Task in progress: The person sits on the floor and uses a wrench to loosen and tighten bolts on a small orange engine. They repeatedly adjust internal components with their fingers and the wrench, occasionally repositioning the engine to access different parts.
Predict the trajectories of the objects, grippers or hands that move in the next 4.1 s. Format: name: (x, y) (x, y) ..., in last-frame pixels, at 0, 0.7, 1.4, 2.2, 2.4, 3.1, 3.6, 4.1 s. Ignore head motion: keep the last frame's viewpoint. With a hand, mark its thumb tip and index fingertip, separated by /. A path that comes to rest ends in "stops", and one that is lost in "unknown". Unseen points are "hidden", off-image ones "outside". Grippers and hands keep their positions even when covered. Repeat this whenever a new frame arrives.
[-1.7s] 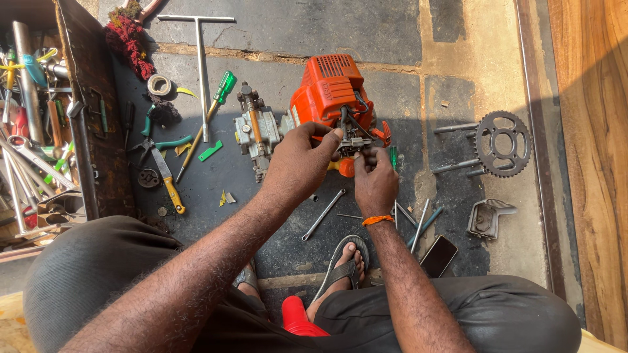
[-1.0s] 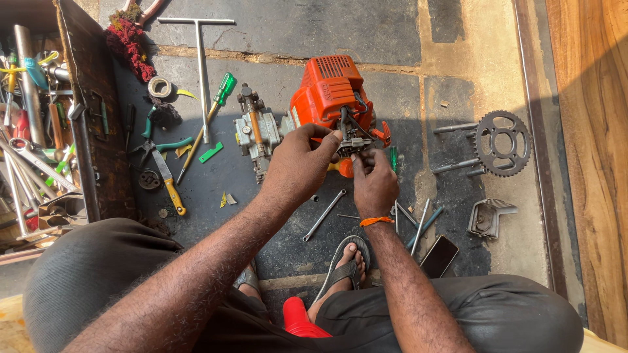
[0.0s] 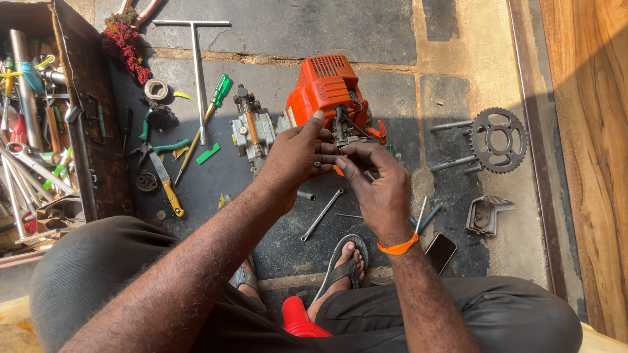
small metal nut: (317, 164) (345, 147) hidden hidden hidden hidden hidden hidden
left hand: (316, 114)/(330, 137) (343, 144)/(345, 156) (340, 127)/(321, 118) (347, 146)/(329, 135) (347, 150)/(326, 138) stops
right hand: (341, 163)/(345, 153) (349, 158)/(350, 149) (359, 161)/(360, 157) (345, 157)/(351, 156) (346, 157)/(351, 157) (355, 154)/(342, 157) (347, 155)/(339, 157) (354, 152)/(342, 154)

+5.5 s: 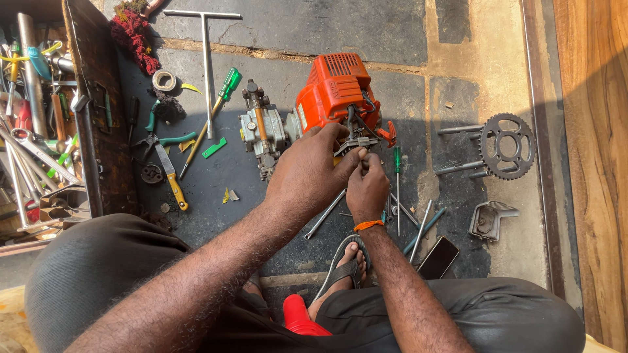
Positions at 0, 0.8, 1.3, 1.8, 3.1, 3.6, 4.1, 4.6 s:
small silver ring wrench: (327, 213) (327, 213) (327, 213) (330, 219) (438, 199) (421, 196) stops
left hand: (361, 154)/(340, 136) (363, 156)/(342, 134) (362, 156)/(340, 135) (350, 150)/(332, 138) (335, 150)/(346, 152) (340, 152)/(345, 154) stops
right hand: (356, 160)/(356, 163) (357, 161)/(355, 163) (334, 195)/(336, 189) (320, 225)/(311, 214) (399, 190)/(398, 178) (395, 192)/(395, 182) (394, 196)/(391, 187) (392, 196)/(389, 188)

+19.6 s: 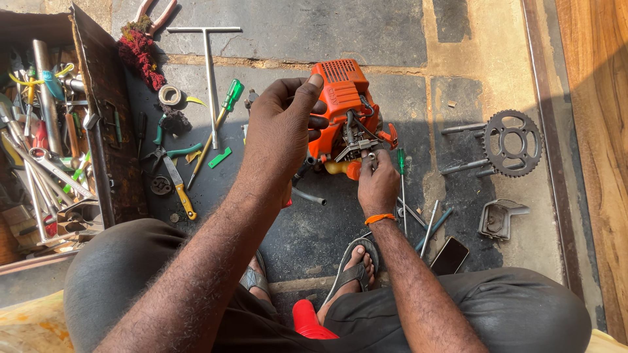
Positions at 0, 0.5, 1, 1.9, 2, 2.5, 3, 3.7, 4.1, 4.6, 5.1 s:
left hand: (314, 80)/(313, 90) (317, 79)/(317, 89) (318, 81)/(316, 91) (318, 80)/(318, 90) (320, 81)/(322, 91) (319, 84)/(317, 92) (320, 82)/(321, 92) (321, 84)/(321, 94) (325, 84)/(325, 96) stops
right hand: (363, 156)/(369, 161) (364, 155)/(371, 156) (363, 157)/(372, 156) (354, 159)/(359, 169) (353, 158)/(358, 167) (359, 155)/(350, 165) (355, 159)/(355, 161) (353, 158)/(351, 164) (352, 159)/(355, 164) (356, 156)/(351, 163) (352, 158)/(357, 161)

